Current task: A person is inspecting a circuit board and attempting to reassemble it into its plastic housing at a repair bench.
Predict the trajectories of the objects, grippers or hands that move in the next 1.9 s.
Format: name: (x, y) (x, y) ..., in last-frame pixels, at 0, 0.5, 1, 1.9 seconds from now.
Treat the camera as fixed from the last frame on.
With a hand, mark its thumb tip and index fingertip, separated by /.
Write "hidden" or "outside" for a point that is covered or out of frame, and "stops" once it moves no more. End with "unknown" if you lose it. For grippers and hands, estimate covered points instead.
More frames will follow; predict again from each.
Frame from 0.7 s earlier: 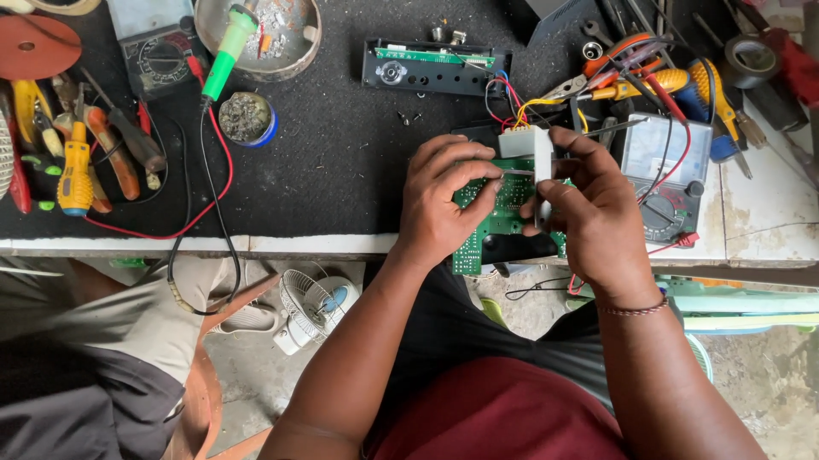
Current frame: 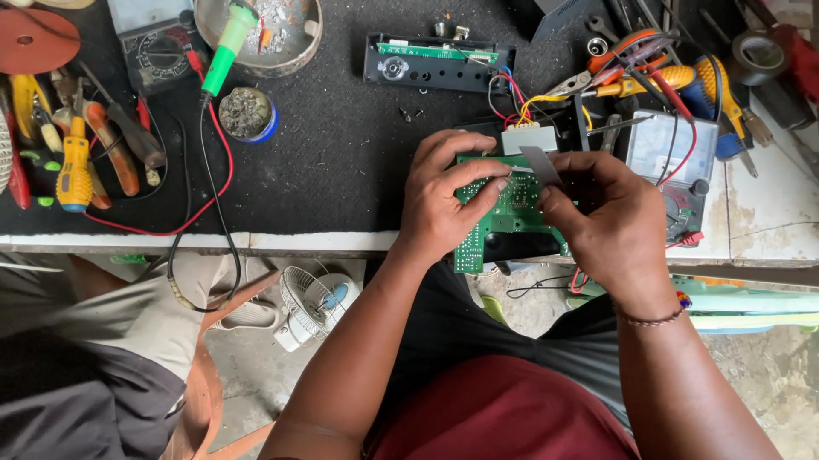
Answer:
metal cutter blade: (544, 170) (545, 185) (533, 186) (537, 173)
short thin grey wire: (522, 169) (522, 171) (514, 176) (507, 177)
right hand: (546, 190)/(554, 170) (545, 190)/(557, 184) (521, 182)/(520, 171) (510, 184)/(516, 173)

